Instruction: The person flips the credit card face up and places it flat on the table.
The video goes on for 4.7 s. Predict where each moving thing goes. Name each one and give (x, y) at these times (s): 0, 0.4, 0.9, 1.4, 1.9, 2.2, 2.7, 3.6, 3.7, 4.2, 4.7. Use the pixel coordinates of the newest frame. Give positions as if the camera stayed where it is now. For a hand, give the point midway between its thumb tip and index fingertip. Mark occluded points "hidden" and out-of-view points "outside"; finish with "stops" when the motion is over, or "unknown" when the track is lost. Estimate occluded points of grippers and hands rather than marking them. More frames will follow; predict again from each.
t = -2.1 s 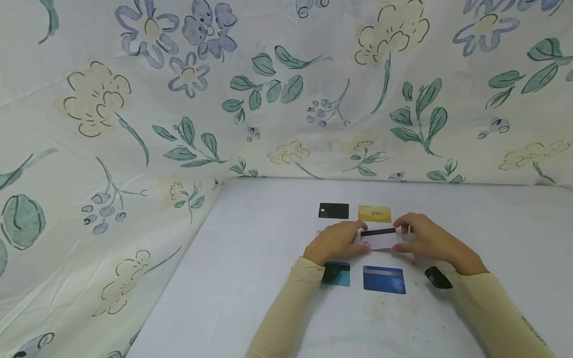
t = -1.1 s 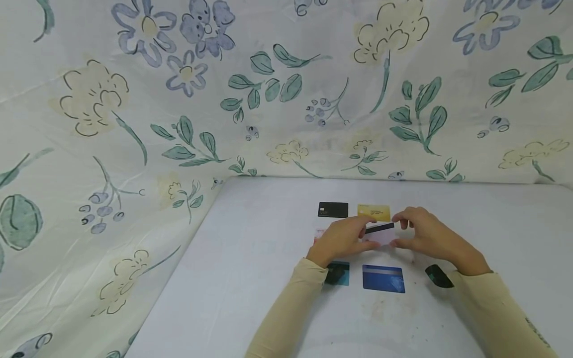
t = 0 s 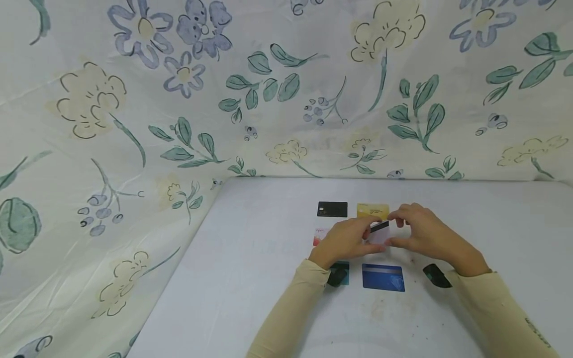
left hand: (366, 235) (367, 235) (367, 233) (366, 232) (365, 229) (365, 229) (368, 230) (363, 226) (362, 225) (356, 222) (351, 225)
right hand: (370, 232) (369, 233) (368, 233) (369, 234) (367, 236) (365, 237) (363, 241) (361, 239) (363, 238) (367, 235) (370, 235)

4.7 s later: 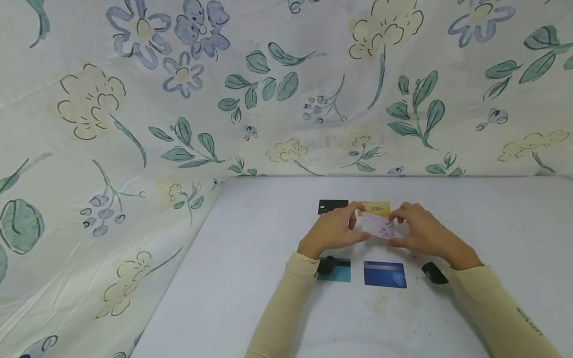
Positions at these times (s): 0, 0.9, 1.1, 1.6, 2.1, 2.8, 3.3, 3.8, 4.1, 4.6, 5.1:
pale pink floral credit card: (378, 226) (377, 229) (377, 230) (378, 233) (377, 235) stops
left hand: (352, 223) (348, 229) stops

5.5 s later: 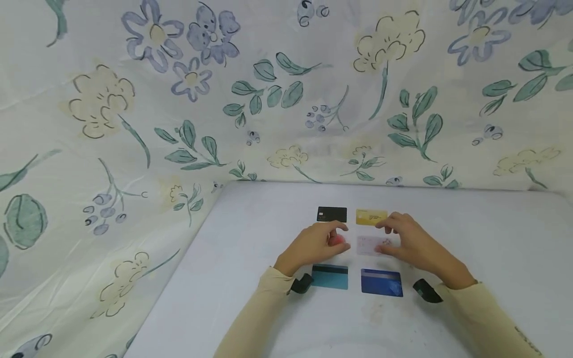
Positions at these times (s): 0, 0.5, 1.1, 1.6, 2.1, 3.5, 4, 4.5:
left hand: (333, 238) (313, 251) (305, 266) (302, 272) stops
right hand: (359, 238) (348, 249) (334, 266) (331, 274) stops

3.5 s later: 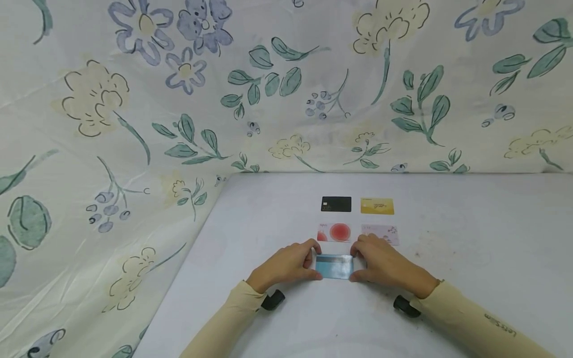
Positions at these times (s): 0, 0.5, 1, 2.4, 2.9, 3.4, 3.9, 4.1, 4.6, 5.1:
teal VIP credit card: (334, 266) (334, 266) (335, 264) (337, 259) (338, 258) stops
left hand: (306, 264) (305, 264) (308, 263) (325, 259) (328, 259) (329, 259) (328, 257) (327, 256) stops

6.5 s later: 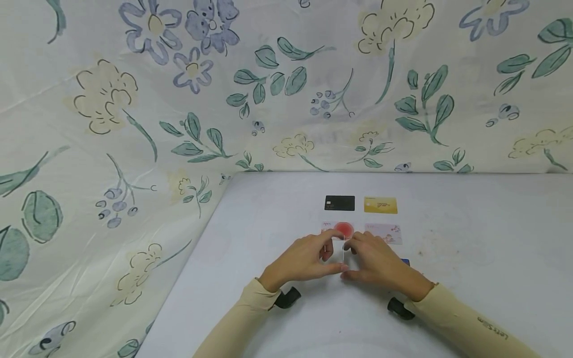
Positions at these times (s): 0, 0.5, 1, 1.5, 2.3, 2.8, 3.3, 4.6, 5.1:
teal VIP credit card: (344, 254) (341, 253) (340, 252) (338, 253) (334, 256) (335, 258) (335, 260) stops
left hand: (329, 253) (326, 251) (321, 247) (315, 248) (309, 253) (309, 256) (308, 259) (309, 264) unknown

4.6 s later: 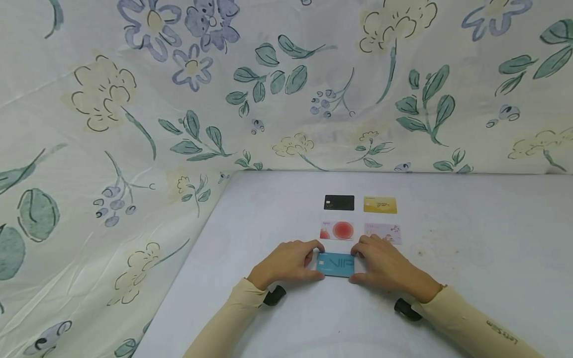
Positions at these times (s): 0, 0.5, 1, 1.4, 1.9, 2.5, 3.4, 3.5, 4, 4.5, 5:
right hand: (335, 266) (334, 266) (335, 266) (335, 266) (335, 266) (348, 246) (377, 253) (379, 255) (383, 266) (386, 270) (387, 272)

